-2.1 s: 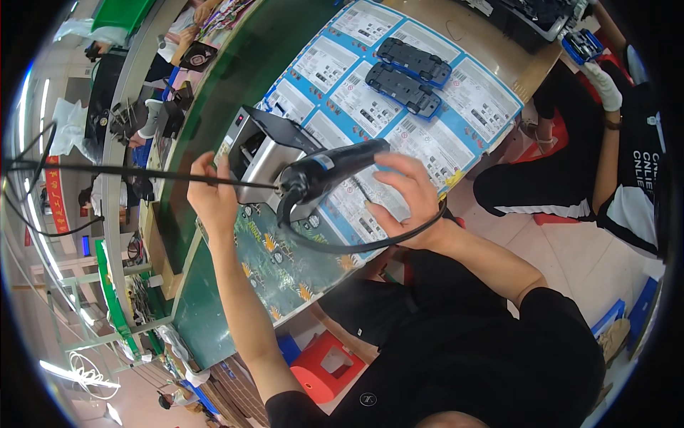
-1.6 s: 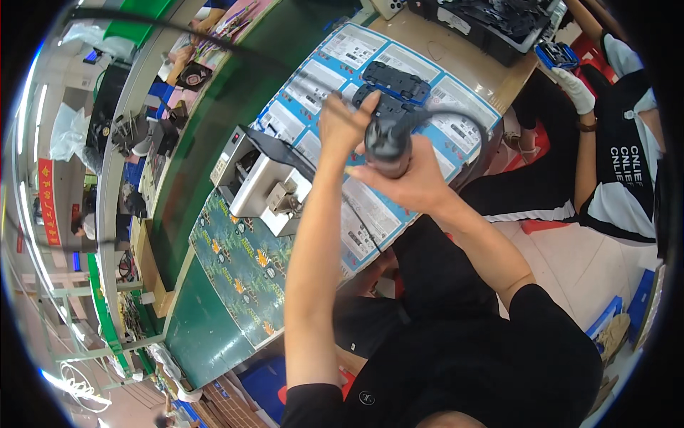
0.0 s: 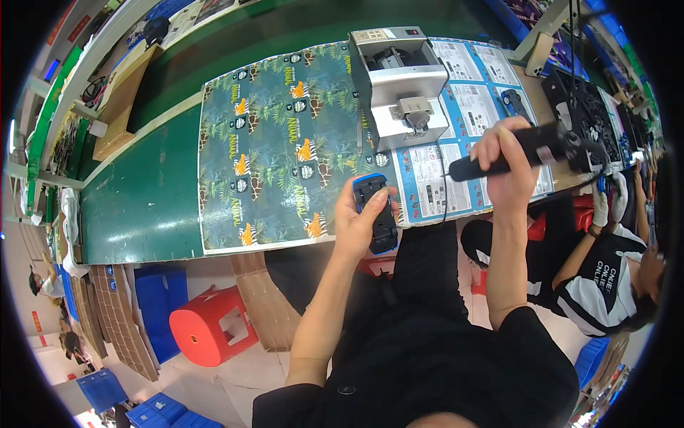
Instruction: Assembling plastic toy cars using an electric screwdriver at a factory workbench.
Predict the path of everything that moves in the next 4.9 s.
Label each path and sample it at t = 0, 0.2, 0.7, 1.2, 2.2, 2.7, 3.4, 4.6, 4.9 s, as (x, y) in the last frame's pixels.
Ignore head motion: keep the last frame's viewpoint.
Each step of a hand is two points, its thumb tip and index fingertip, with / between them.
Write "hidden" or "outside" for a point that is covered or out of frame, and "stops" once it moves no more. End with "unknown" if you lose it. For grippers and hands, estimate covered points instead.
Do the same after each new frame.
black electric screwdriver: (513, 153) (494, 190) (474, 174) (499, 102) (486, 166) (466, 181) (470, 171) (496, 170) (468, 201)
blue toy car: (376, 212) (378, 213) (378, 214) (378, 213) (382, 210) (385, 214) (381, 211) (356, 197) (358, 198)
left hand: (384, 194)/(380, 183) (387, 195)/(377, 179) (384, 193)/(381, 183) (379, 187)/(380, 184) (391, 186)/(386, 177) (393, 189)/(386, 178) (384, 184)/(381, 175) (365, 193)/(349, 163) (369, 191)/(349, 162)
right hand: (496, 135)/(497, 133) (494, 191)/(480, 174) (471, 153)/(464, 149) (468, 75)/(475, 77) (486, 155)/(476, 148) (440, 177)/(445, 167) (424, 175)/(437, 170) (497, 162)/(484, 161) (454, 210)/(447, 194)

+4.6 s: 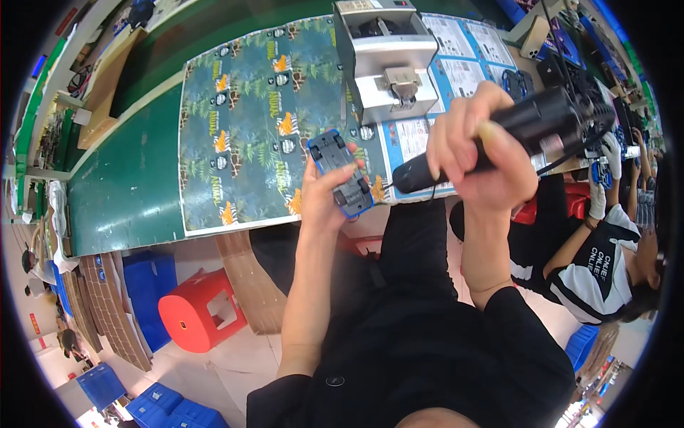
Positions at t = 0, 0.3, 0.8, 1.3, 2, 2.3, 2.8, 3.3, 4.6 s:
black electric screwdriver: (492, 141) (460, 174) (435, 194) (434, 207) (507, 168) (497, 144) (476, 159) (490, 155) (494, 150)
blue toy car: (341, 173) (343, 173) (347, 176) (348, 174) (340, 172) (347, 173) (414, 171) (419, 171) (371, 168)
left hand: (351, 169)/(334, 138) (355, 167)/(334, 137) (360, 169)/(342, 138) (360, 168)/(348, 143) (304, 147)/(338, 137) (361, 173)/(343, 143) (417, 197)/(420, 150) (436, 187)/(413, 146) (363, 159)/(396, 161)
right hand: (493, 131)/(478, 130) (445, 181)/(437, 165) (376, 223)/(397, 198) (394, 244)/(402, 214) (483, 158)/(495, 152) (471, 132)/(482, 121) (427, 185)/(429, 140) (445, 172)/(463, 149) (476, 143)/(474, 130)

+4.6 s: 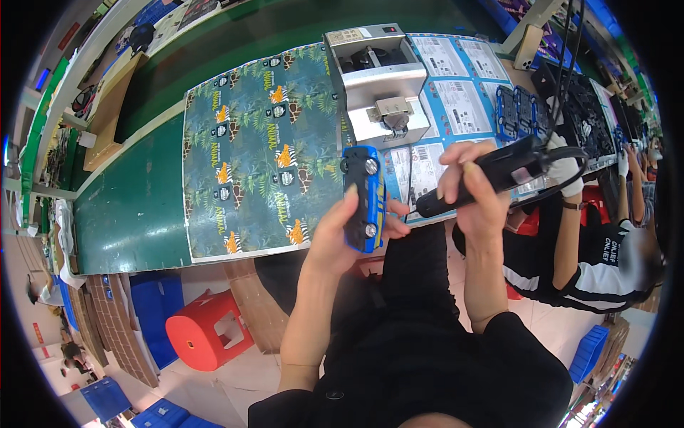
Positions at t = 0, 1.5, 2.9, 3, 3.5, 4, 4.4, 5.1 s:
black electric screwdriver: (483, 178) (517, 210) (484, 240) (489, 237) (486, 223) (483, 243) (451, 246) (453, 259)
blue toy car: (364, 199) (358, 205) (377, 227) (376, 229) (379, 228) (341, 210) (340, 208) (357, 207)
left hand: (356, 192)/(388, 191) (327, 190)/(357, 187) (385, 216)/(379, 202) (388, 218)/(382, 203) (388, 216)/(381, 201) (353, 199)/(341, 181) (360, 198)/(346, 175) (375, 189)/(370, 177)
right hand: (464, 172)/(463, 158) (519, 228)/(507, 190) (426, 271)/(461, 225) (427, 275)/(463, 232) (433, 249)/(463, 220) (474, 280)/(469, 236) (409, 286)/(420, 244) (417, 310)/(424, 270)

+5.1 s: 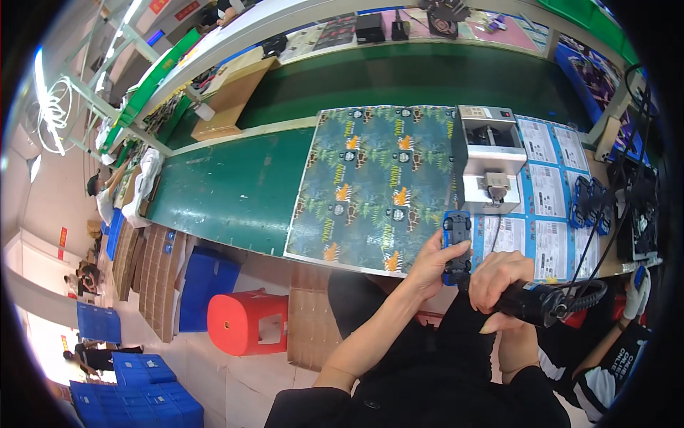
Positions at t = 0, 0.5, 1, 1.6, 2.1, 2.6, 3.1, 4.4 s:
black electric screwdriver: (515, 299) (566, 251) (567, 237) (555, 237) (585, 267) (609, 263) (542, 175) (511, 224)
blue toy car: (456, 248) (398, 221) (242, 177) stops
blue toy car: hidden hidden (544, 197) (544, 197) (548, 214) (502, 246) (447, 247) (457, 250)
left hand: (465, 242)/(463, 232) (426, 226)/(412, 190) (283, 208)/(252, 189) (396, 178)/(392, 153) (551, 222)/(536, 193) (516, 239)/(510, 221) (455, 235)/(453, 226) (467, 242)/(465, 227)
right hand: (480, 332)/(493, 304) (569, 242)/(570, 241) (568, 221)/(567, 218) (525, 236)/(543, 228) (561, 258)/(573, 252) (610, 255)/(611, 240) (507, 158)/(520, 163) (508, 210)/(508, 215)

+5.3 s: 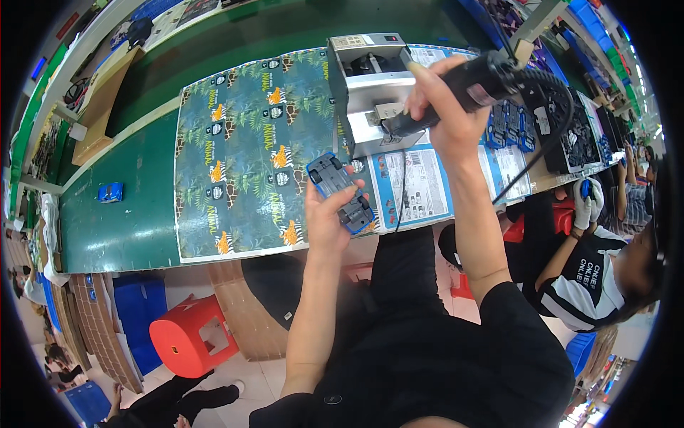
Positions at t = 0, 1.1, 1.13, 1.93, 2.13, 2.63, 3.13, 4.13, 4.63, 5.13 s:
black electric screwdriver: (451, 94) (430, 203) (428, 204) (435, 208) (470, 191) (484, 170) (487, 184) (542, 207) (468, 98) (457, 104)
blue toy car: (342, 193) (336, 192) (335, 192) (338, 193) (318, 192) (197, 181) (58, 205) stops
blue toy car: (496, 125) (496, 125) (496, 125) (496, 125) (496, 125) (496, 125) (496, 125) (448, 153) (321, 197) (328, 199)
left hand: (351, 190)/(335, 166) (352, 190)/(336, 165) (353, 190)/(336, 166) (341, 176)/(339, 163) (304, 162)/(323, 155) (224, 202)/(197, 160) (321, 203)/(315, 181) (456, 146)/(440, 127) (317, 174)/(316, 168) (326, 178)/(323, 172)
right hand: (414, 76)/(426, 78) (389, 236)/(400, 209) (389, 244)/(399, 214) (398, 241)/(404, 216) (466, 196)/(461, 180) (473, 155)/(477, 157) (459, 175)/(471, 168) (518, 203)/(524, 200) (428, 79)/(443, 80) (416, 89)/(425, 99)

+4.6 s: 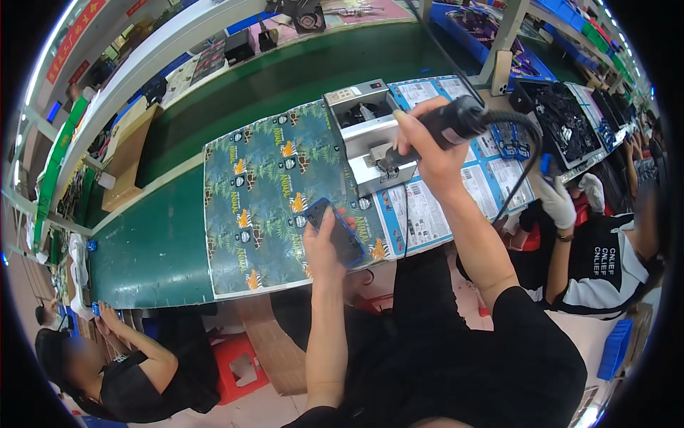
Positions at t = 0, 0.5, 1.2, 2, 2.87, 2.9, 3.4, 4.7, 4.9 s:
black electric screwdriver: (436, 131) (430, 137) (421, 133) (394, 189) (396, 191) (396, 187) (435, 127) (393, 213) (393, 213)
blue toy car: (335, 232) (340, 233) (344, 233) (344, 232) (347, 234) (347, 234) (326, 224) stops
left hand: (329, 213)/(329, 208) (337, 215)/(335, 210) (345, 214)/(339, 208) (350, 213)/(346, 206) (351, 220)/(345, 210) (350, 220)/(345, 210) (330, 223)/(314, 202) (341, 219)/(325, 201) (340, 219)/(324, 201)
right hand: (400, 122)/(413, 120) (393, 132)/(403, 138) (392, 122)/(400, 132) (364, 188)/(377, 178) (361, 199)/(368, 186) (360, 196)/(367, 185) (394, 125)/(404, 125) (351, 244)/(363, 228) (351, 245)/(363, 228)

